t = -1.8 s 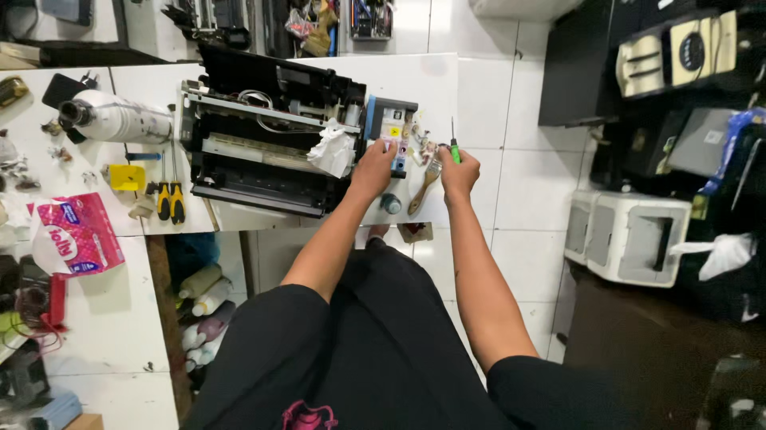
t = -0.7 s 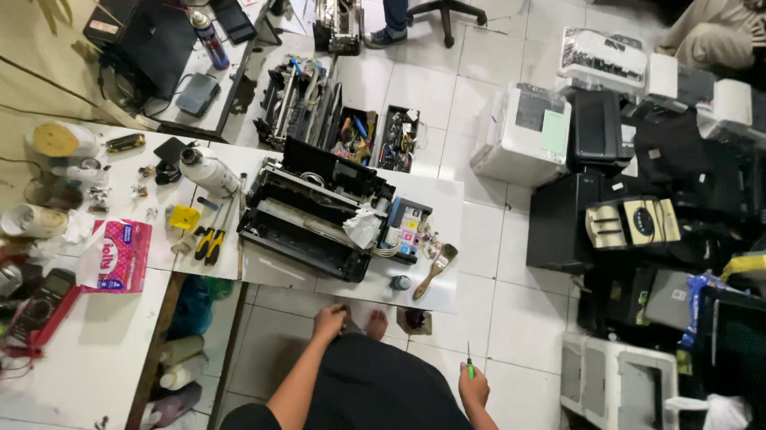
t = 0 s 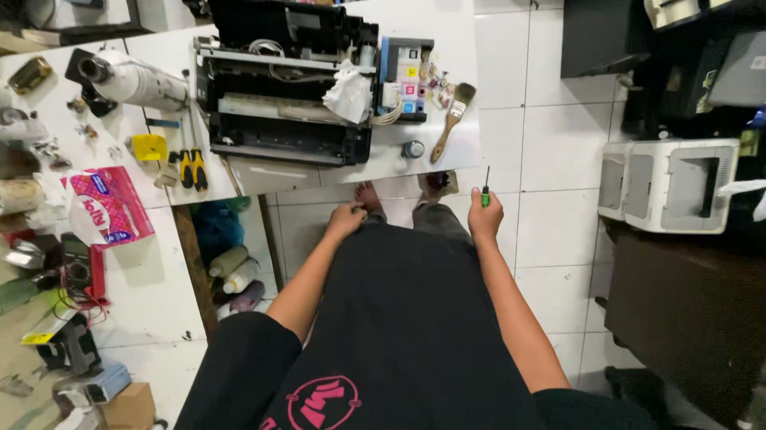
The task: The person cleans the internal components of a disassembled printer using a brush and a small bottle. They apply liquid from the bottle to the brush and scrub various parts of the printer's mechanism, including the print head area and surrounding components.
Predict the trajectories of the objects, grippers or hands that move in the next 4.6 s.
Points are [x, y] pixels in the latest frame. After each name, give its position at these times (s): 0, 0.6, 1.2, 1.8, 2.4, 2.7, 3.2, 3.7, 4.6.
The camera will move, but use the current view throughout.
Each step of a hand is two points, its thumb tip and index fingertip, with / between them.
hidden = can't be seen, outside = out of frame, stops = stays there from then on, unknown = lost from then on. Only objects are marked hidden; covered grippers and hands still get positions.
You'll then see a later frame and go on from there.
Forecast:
green-handled screwdriver: [486, 195] [478, 160] [477, 152] [469, 129] [478, 124] [479, 123] [470, 119] [525, 123] [496, 107]
crumpled white tissue: [347, 92] [347, 92] [358, 86] [428, 152] [436, 151] [441, 152] [434, 146] [324, 75] [349, 74]
small scrap of tissue: hidden hidden hidden hidden hidden hidden hidden [488, 150] [459, 130]
left hand: [364, 211]/[363, 204] [391, 175]/[395, 160] [358, 91]/[357, 89] [430, 145]/[426, 129] [442, 156]/[441, 130] [435, 152]/[438, 150] [431, 140]/[437, 141] [334, 65]/[329, 63] [460, 152]/[464, 118]
right hand: [476, 188]/[479, 204] [462, 160]/[460, 168] [459, 154]/[458, 162] [440, 156]/[441, 149] [445, 143]/[451, 141] [445, 149]/[446, 137] [442, 140]/[441, 135] [490, 134]/[490, 136] [463, 126]/[466, 124]

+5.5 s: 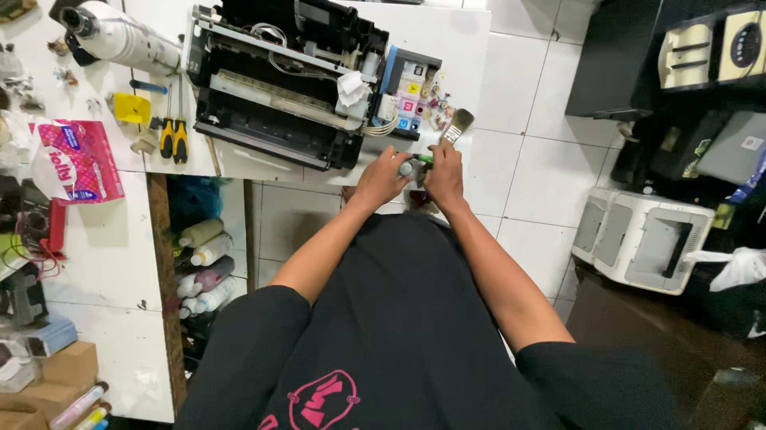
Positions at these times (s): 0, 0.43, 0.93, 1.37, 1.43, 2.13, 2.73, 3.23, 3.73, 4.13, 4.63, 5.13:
green-handled screwdriver: [424, 158] [434, 142] stops
small bottle of blue liquid: [408, 170] [420, 178] [443, 175] [452, 176] [451, 175] [449, 178] [451, 173] [461, 171] [469, 170] [471, 173] [467, 172] [407, 172]
small scrap of tissue: hidden hidden [407, 129] [416, 131] [416, 131] [423, 133] [430, 135] [428, 140] [430, 138] [432, 137] [427, 137] [388, 138]
left hand: [410, 179]/[410, 157] [434, 190]/[426, 163] [415, 130]/[420, 110] [429, 133]/[424, 127] [429, 132]/[423, 127] [417, 124]/[413, 106] [423, 139]/[420, 99] [422, 138]/[424, 107] [424, 137]/[427, 106] [424, 138]/[427, 107] [421, 134]/[425, 102] [381, 146]/[379, 108]
right hand: [432, 172]/[431, 146] [421, 189]/[415, 163] [427, 186]/[438, 161] [435, 186]/[446, 160] [435, 187]/[446, 161] [433, 188]/[443, 158] [436, 187]/[450, 147] [450, 189]/[468, 147] [455, 184]/[473, 151] [454, 186]/[471, 154] [451, 186]/[466, 152] [400, 179]/[410, 158]

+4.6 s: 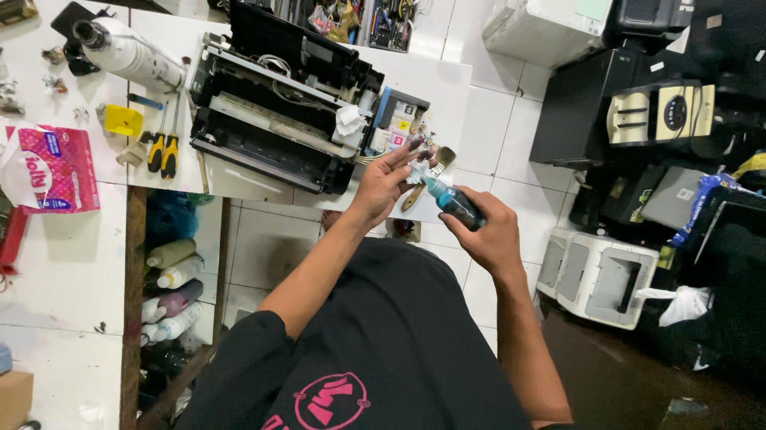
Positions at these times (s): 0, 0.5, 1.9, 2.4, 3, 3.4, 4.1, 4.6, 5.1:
small bottle of blue liquid: [455, 204] [394, 203] [389, 192] stops
small scrap of tissue: [418, 172] [381, 171] [482, 136] [450, 136] hidden hidden hidden hidden hidden
left hand: [412, 169]/[417, 142] [374, 177]/[374, 144] [486, 135]/[491, 120] [445, 137]/[458, 125] [381, 170]/[389, 158] [383, 166]/[388, 162] [386, 161]/[388, 163] [386, 155]/[405, 139] [390, 151]/[406, 140]
right hand: [440, 216]/[454, 187] [387, 210]/[397, 190] [492, 141]/[485, 131] [452, 137]/[451, 127] [407, 157]/[409, 155] [404, 163]/[407, 157] [420, 188]/[422, 183] [432, 177]/[429, 170] [416, 177]/[413, 172]

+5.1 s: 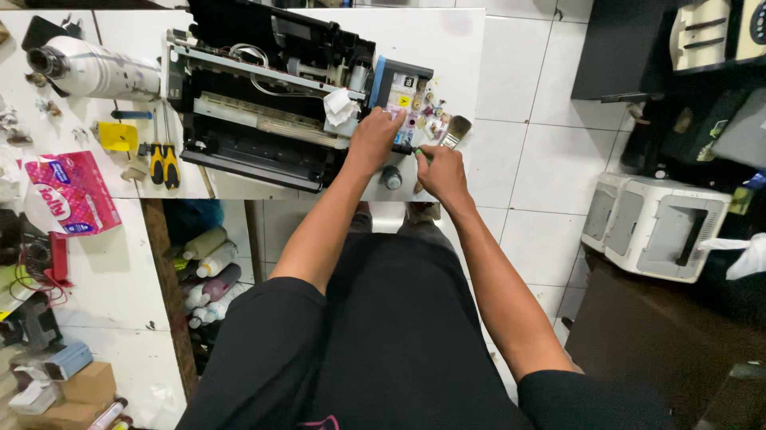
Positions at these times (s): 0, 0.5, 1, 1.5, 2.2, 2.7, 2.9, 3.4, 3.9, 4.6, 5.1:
green-handled screwdriver: [421, 152] [414, 147] [413, 148] [422, 147] [419, 142] [425, 147] [425, 149] [428, 143] [425, 148] [430, 139] [425, 151]
right hand: [419, 155]/[417, 148] [416, 149]/[413, 150] [415, 153]/[413, 148] [425, 150]/[422, 144] [421, 144]/[417, 138] [429, 151]/[424, 149] [429, 151]/[422, 150] [432, 149]/[427, 140] [423, 151]/[417, 144] [430, 139]/[426, 130] [424, 152]/[419, 144]

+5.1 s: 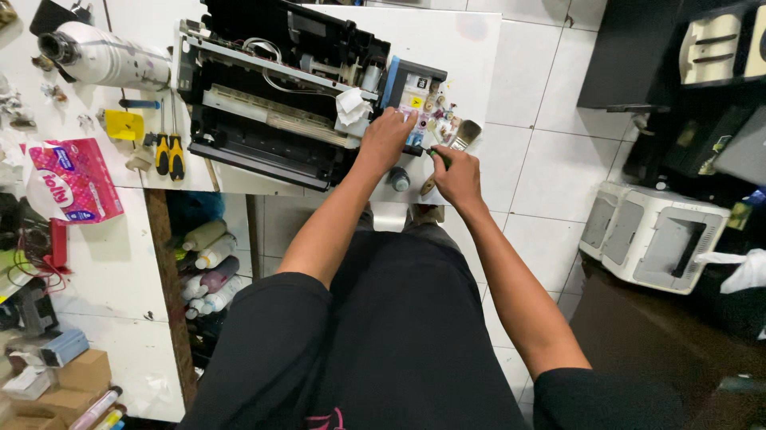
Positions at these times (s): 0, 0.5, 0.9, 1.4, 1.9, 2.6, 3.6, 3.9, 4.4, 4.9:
green-handled screwdriver: [436, 154] [433, 147] [433, 144] [428, 148] [437, 141] [464, 146] [440, 127] stops
right hand: [435, 155]/[430, 146] [435, 147]/[430, 141] [434, 146]/[430, 140] [430, 150]/[425, 143] [440, 147]/[436, 138] [460, 146]/[461, 129] [423, 131]/[427, 127] [423, 134]/[429, 131] [429, 141]/[432, 137] [428, 140]/[433, 137]

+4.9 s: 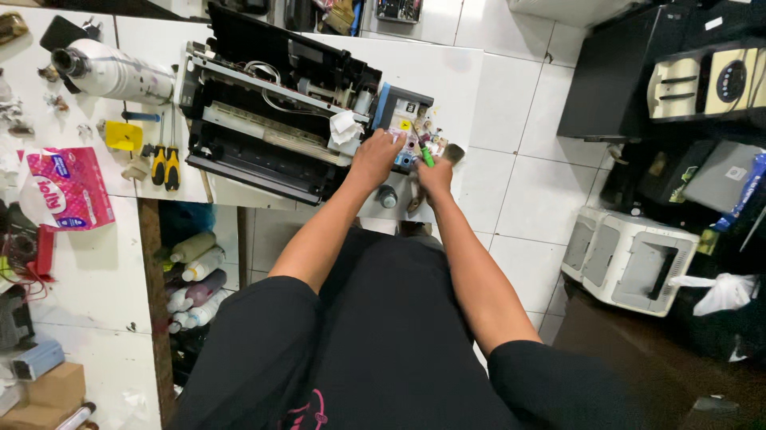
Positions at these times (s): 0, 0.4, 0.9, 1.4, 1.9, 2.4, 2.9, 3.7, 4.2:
green-handled screwdriver: [426, 154] [431, 150] [436, 159] [441, 173] [449, 182] [429, 178] [416, 176] stops
crumpled white tissue: [345, 128] [345, 128] [345, 128] [345, 128] [345, 128] [345, 128] [345, 128] [343, 130] [370, 143]
small scrap of tissue: hidden hidden hidden [432, 173] [439, 174] [423, 183] [410, 187] stops
left hand: [390, 151]/[404, 136] [386, 157]/[403, 139] [386, 154]/[403, 137] [396, 157]/[407, 154] [398, 165]/[404, 153] [388, 197]/[383, 181] [380, 217]/[382, 189] [349, 141]/[337, 115] [357, 145]/[358, 142]
right hand: [415, 162]/[421, 160] [416, 155]/[421, 154] [422, 165]/[426, 165] [433, 172]/[436, 165] [441, 179]/[444, 176] [427, 181]/[431, 172] [422, 187]/[427, 174] [425, 182]/[425, 169] [429, 182]/[430, 170]

